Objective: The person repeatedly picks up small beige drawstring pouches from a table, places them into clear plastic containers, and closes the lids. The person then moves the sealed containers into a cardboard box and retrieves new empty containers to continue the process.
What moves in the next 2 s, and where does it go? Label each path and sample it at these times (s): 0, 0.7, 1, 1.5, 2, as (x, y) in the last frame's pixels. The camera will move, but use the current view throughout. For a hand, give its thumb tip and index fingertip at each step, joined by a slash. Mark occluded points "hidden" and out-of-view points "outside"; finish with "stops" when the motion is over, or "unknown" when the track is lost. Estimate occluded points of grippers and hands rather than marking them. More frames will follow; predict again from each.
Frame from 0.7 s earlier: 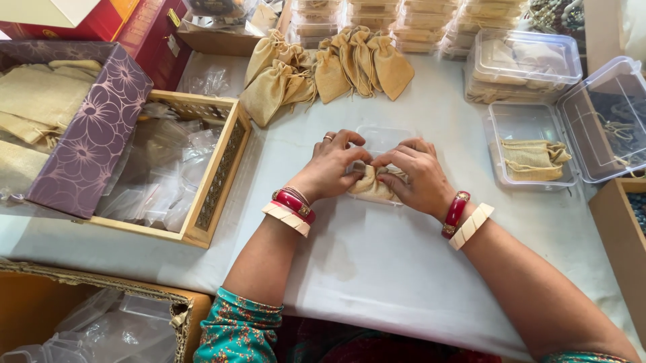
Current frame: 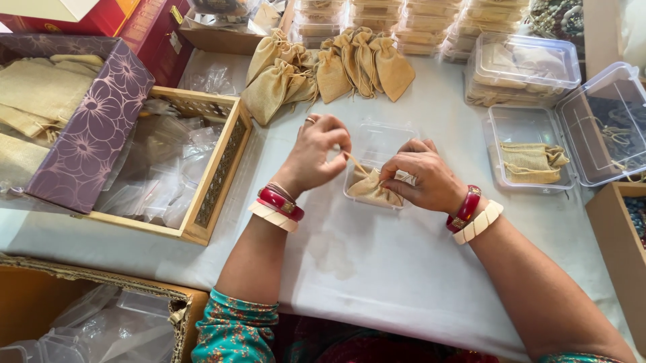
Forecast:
left hand: (344, 159)/(345, 154) (374, 183)/(383, 167) (378, 182)/(379, 176) (381, 187)/(375, 178) (367, 182)/(377, 172)
right hand: (386, 187)/(385, 179) (396, 178)/(393, 164) (420, 174)/(417, 162) (418, 187)/(424, 182) (387, 184)/(384, 175)

